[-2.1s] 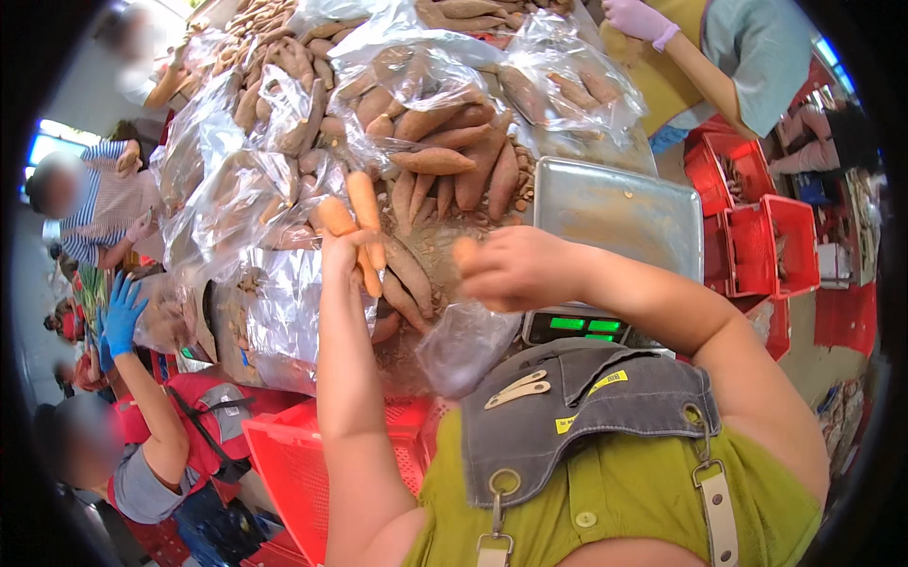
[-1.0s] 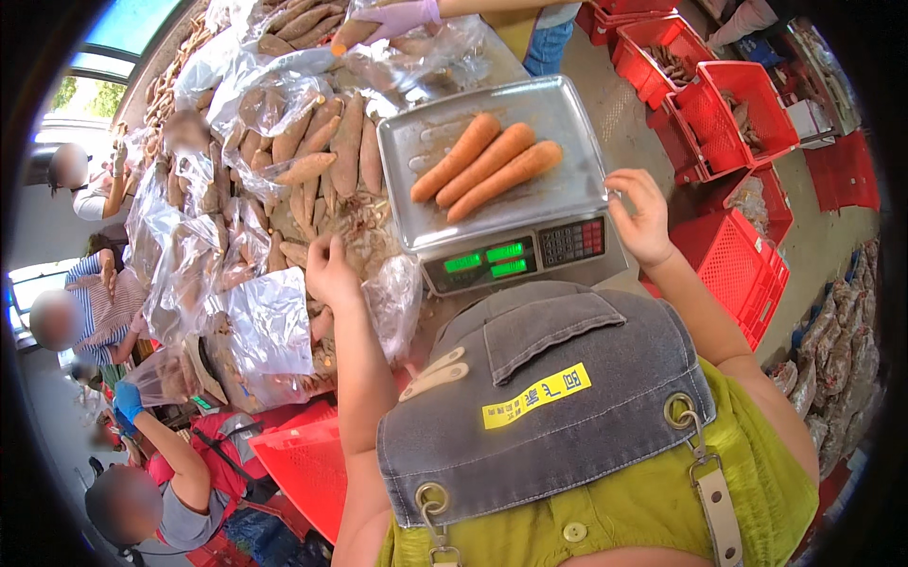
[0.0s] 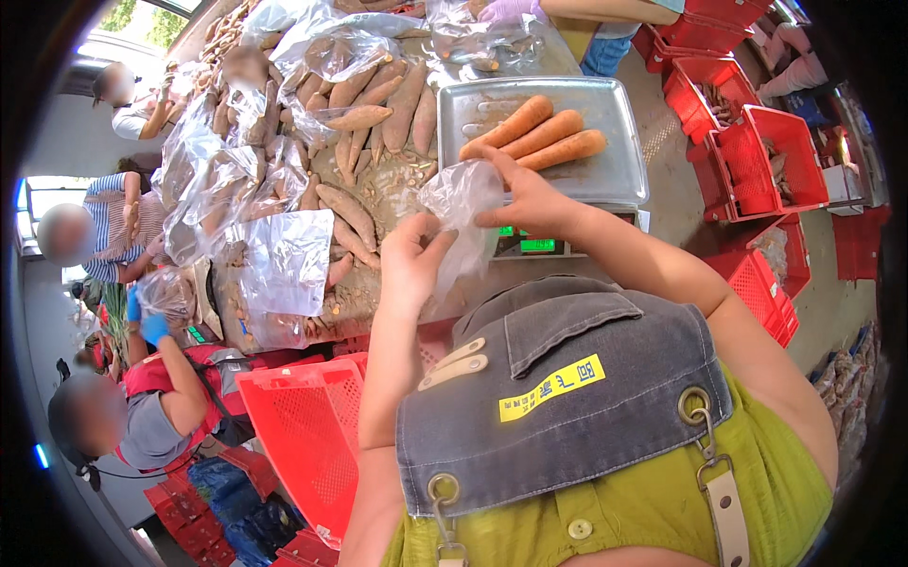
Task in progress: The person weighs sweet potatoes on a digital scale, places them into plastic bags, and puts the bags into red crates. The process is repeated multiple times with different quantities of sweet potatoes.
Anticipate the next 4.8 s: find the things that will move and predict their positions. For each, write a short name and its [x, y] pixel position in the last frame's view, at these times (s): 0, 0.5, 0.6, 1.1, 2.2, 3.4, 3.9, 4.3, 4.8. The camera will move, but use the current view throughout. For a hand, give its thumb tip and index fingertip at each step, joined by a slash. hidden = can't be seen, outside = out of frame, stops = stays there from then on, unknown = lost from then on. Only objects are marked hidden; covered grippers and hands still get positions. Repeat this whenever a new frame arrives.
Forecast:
orange carrot: [506, 129] [506, 129] [506, 129] [506, 129] [507, 126] [516, 152] outside [601, 152] [617, 156]
orange carrot: [539, 136] [539, 136] [539, 136] [539, 136] [552, 130] [534, 150] [458, 7] [629, 162] [624, 173]
clear plastic bag: [461, 220] [481, 224] [479, 221] [438, 122] [652, 191] [619, 179] [593, 159] [606, 160] [611, 165]
left hand: [441, 232]/[432, 232] [373, 217]/[367, 186] [374, 215]/[360, 166] [413, 137]/[384, 127] [544, 167]/[539, 111] [499, 186]/[502, 134] [550, 62]/[518, 15] [603, 182]/[612, 157] [528, 129]/[520, 117]
right hand: [484, 215]/[474, 162] [536, 161]/[526, 159] [554, 147]/[550, 140] [466, 233]/[462, 209] [737, 196]/[726, 186] [666, 160]/[666, 150] [647, 146]/[644, 141] [698, 157]/[688, 149] [702, 142]/[688, 137]

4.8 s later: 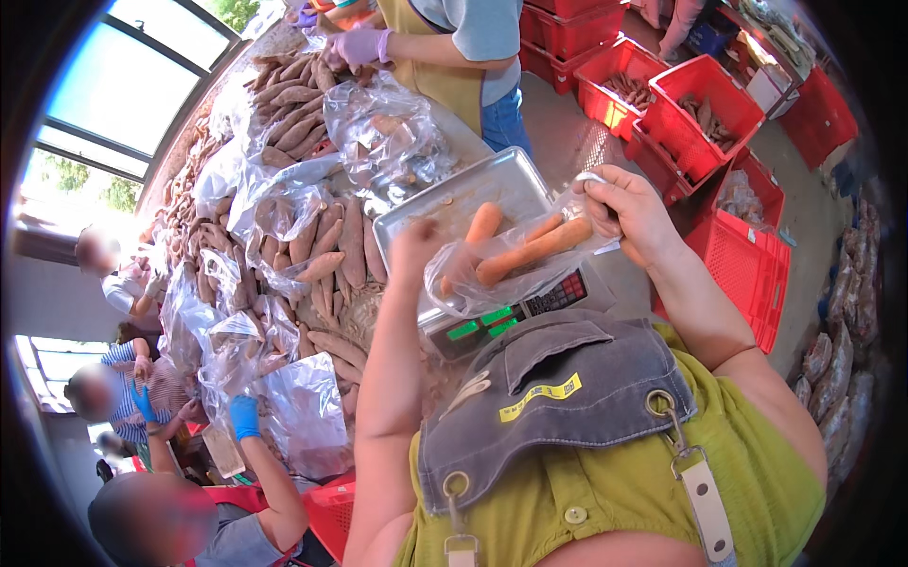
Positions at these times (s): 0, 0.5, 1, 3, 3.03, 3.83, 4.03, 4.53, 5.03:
orange carrot: [478, 231] [482, 196] [527, 237] [516, 270] [516, 269] [495, 263] [509, 240] [464, 271] [495, 343]
clear plastic bag: [514, 258] [528, 258] [513, 245] [529, 252] [531, 250] [508, 245] [524, 218] [475, 242] [502, 321]
stack of flat plastic bags: [301, 405] [301, 405] [301, 405] [301, 405] [301, 405] [314, 398] [313, 410] [220, 494] [506, 431]
left hand: [452, 239]/[444, 228] [504, 242]/[499, 222] [425, 298]/[420, 286] [502, 252]/[508, 237] [498, 249]/[506, 234] [323, 410]/[304, 414] [309, 415]/[311, 415] [244, 501]/[237, 482] [510, 444]/[507, 430]
right hand: [591, 185]/[578, 187] [585, 177]/[559, 165] [617, 161]/[597, 164] [512, 223]/[489, 211] [519, 219]/[495, 210] [513, 243]/[493, 228] [520, 212]/[506, 208] [475, 235]/[464, 230] [502, 308]/[488, 312]

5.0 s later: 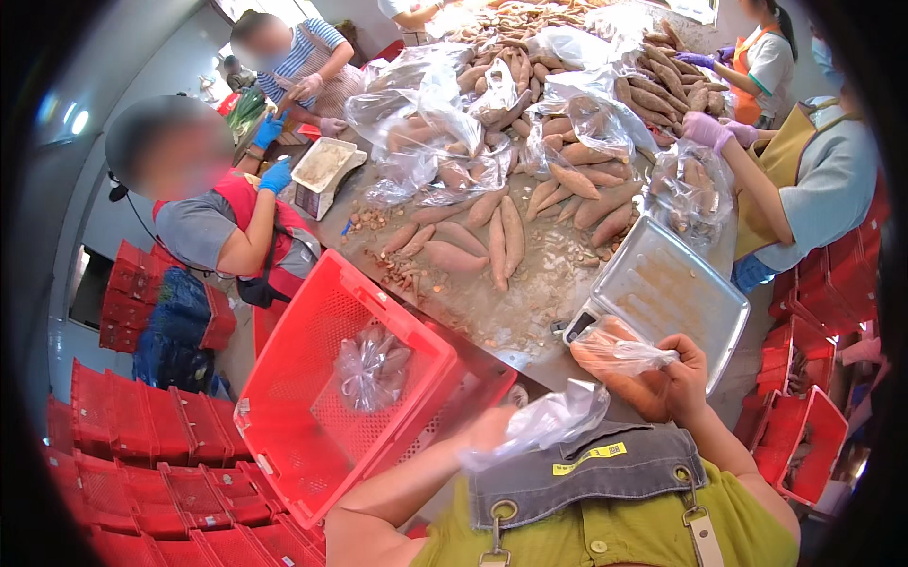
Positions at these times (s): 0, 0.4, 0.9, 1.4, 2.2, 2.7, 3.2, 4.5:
orange carrot: [619, 371] [591, 357] [557, 335] [498, 431] outside hidden hidden hidden
clear plastic bag: [621, 366] [597, 368] [569, 355] [512, 416] [426, 561] outside outside [474, 561]
stack of flat plastic bags: [546, 422] [419, 207] [374, 168] [475, 530] outside outside hidden hidden
red crate of bagged carrots: hidden hidden hidden outside outside outside outside [445, 561]
left hand: [529, 432]/[536, 422] [404, 219]/[403, 201] [361, 182]/[358, 174] [494, 532]/[486, 525] outside outside outside/[581, 562] outside/[553, 564]
right hand: [664, 362]/[659, 353] [630, 361]/[624, 351] [591, 351]/[585, 342] [524, 420]/[515, 415] outside [443, 553]/[437, 550] [444, 534]/[443, 531] [494, 522]/[490, 519]

